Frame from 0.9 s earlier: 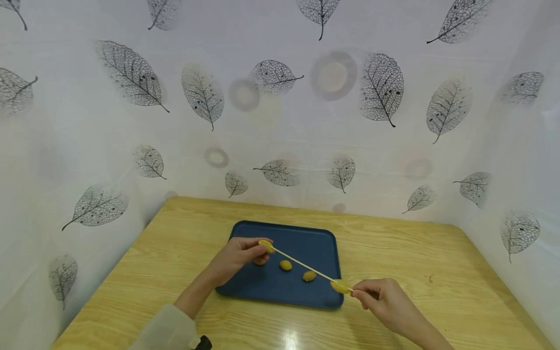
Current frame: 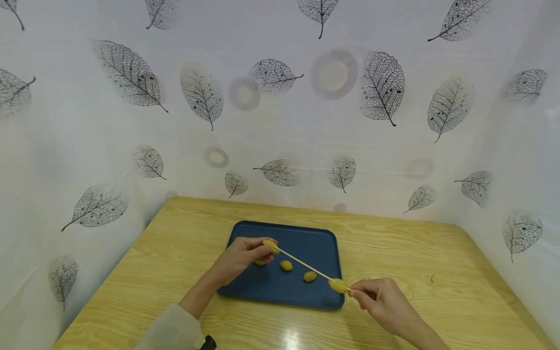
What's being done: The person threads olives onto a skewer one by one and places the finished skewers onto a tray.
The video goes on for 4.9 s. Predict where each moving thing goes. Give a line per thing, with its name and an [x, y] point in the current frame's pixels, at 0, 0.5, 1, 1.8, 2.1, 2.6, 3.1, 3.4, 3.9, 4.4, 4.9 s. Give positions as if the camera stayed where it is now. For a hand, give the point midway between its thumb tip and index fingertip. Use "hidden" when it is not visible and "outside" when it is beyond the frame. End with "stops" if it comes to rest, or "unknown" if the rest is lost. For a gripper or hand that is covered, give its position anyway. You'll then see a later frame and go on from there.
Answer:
wooden skewer: [309, 266] [308, 266] [306, 264] [302, 261] [301, 260] [299, 258] [296, 256] stops
yellow-green olive: [338, 286] [337, 284] [335, 283] [331, 281] [330, 280] [328, 277] [326, 275] [326, 274] stops
yellow-green olive: [270, 246] [272, 246] [274, 247] [276, 249] [278, 249] [280, 249] [283, 250] [285, 251] [287, 253] [291, 255] [294, 256]
left hand: [274, 246] [276, 246] [278, 249] [280, 251] [282, 251] [284, 250] [286, 253] [288, 252] [292, 255] [295, 257] [297, 259]
right hand: [347, 294] [347, 293] [344, 293] [340, 292] [338, 292] [336, 289] [334, 288] [333, 287] stops

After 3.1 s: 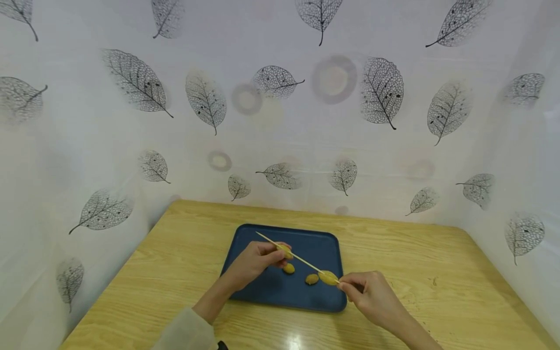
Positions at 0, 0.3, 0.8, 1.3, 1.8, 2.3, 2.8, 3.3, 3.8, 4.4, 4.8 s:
wooden skewer: [298, 258] [298, 256] [298, 256] [297, 255] [295, 255] [294, 255] [292, 255] [291, 254] stops
yellow-green olive: [328, 277] [328, 276] [327, 276] [326, 275] [324, 275] [323, 274] [321, 274] [320, 273] stops
yellow-green olive: [285, 252] [288, 252] [290, 254] [293, 256] [296, 258] stops
left hand: [288, 254] [291, 253] [294, 257] [298, 259] [300, 261] [301, 263] [303, 264] [304, 264] [302, 262] [301, 260] [293, 255]
right hand: [336, 289] [335, 289] [334, 288] [333, 287] [332, 286] [331, 286] [329, 285] stops

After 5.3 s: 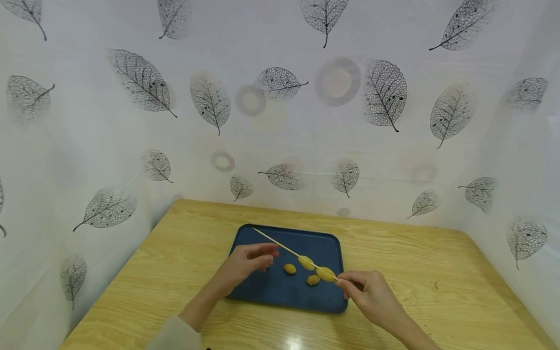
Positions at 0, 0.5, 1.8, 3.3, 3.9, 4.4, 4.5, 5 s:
wooden skewer: [297, 255] [308, 258] [320, 260] [318, 262] [313, 267] [310, 269] stops
yellow-green olive: [326, 274] [336, 279] [347, 280] [346, 283] [343, 286] stops
yellow-green olive: [306, 262] [317, 266] [329, 268] [327, 271] [323, 275] stops
yellow-green olive: hidden [263, 264] [263, 263] [259, 245] stops
left hand: [275, 253] [257, 249] [261, 263] [262, 245] stops
right hand: [333, 285] [345, 287] [356, 290] [357, 291] [355, 295] stops

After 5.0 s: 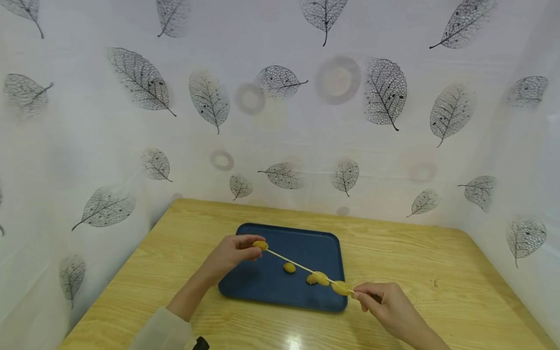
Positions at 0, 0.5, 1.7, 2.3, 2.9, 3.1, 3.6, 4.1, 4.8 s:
wooden skewer: [309, 270] [310, 269] [306, 270] [304, 268] [302, 267] [301, 267] [298, 265] [296, 264] [294, 263]
yellow-green olive: [341, 288] [342, 288] [336, 288] [335, 288] [331, 287] [330, 287] [327, 286] [325, 285] [322, 284]
yellow-green olive: [321, 278] [321, 278] [316, 277] [315, 276] [311, 275] [310, 275] [308, 274] [306, 273] [303, 272]
yellow-green olive: [260, 246] [261, 246] [266, 249] [268, 249] [270, 250] [271, 250] [272, 252] [272, 253] [276, 254]
left hand: [263, 246] [263, 247] [269, 248] [272, 249] [274, 254] [274, 254] [274, 257] [277, 256] [280, 257]
right hand: [352, 295] [353, 295] [346, 298] [345, 299] [339, 297] [338, 297] [335, 297] [334, 297] [330, 297]

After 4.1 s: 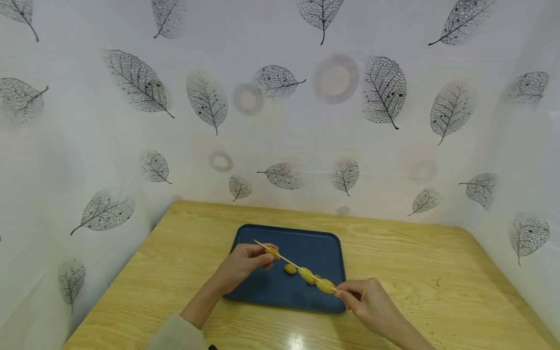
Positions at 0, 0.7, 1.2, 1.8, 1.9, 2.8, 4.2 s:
wooden skewer: [296, 265] [294, 264] [293, 264] [290, 263] [290, 263] [290, 263] [315, 264]
yellow-green olive: [326, 286] [323, 285] [322, 284] [319, 283] [319, 283] [319, 283] [343, 284]
yellow-green olive: [306, 274] [303, 273] [303, 273] [300, 272] [300, 272] [299, 272] [324, 273]
yellow-green olive: [272, 254] [276, 256] [278, 257] [279, 259] [279, 259] [285, 263] [307, 262]
left hand: [277, 257] [280, 258] [282, 261] [283, 263] [284, 263] [288, 263] [280, 257]
right hand: [334, 298] [330, 298] [331, 297] [328, 295] [327, 295] [327, 295] [352, 293]

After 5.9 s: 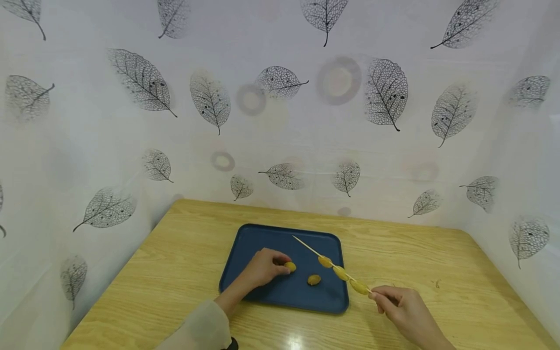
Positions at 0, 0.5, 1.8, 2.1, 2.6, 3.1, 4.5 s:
wooden skewer: [333, 265] [334, 266] [318, 278] [318, 279] [318, 278] [316, 277] [313, 277]
yellow-green olive: [359, 286] [360, 288] [348, 297] [348, 298] [348, 296] stops
yellow-green olive: [340, 273] [342, 274] [328, 286] [329, 287] [328, 286] stops
yellow-green olive: [325, 262] [326, 262] [311, 276] [311, 277] [310, 276] stops
yellow-green olive: [290, 266] [277, 257] [268, 254] [269, 255] [271, 256] [272, 256] [277, 260]
left hand: [291, 268] [278, 258] [270, 253] [271, 254] [273, 255] [275, 254] [282, 263]
right hand: [370, 297] [371, 298] [361, 306] [361, 306] [362, 306] [359, 304] [357, 304]

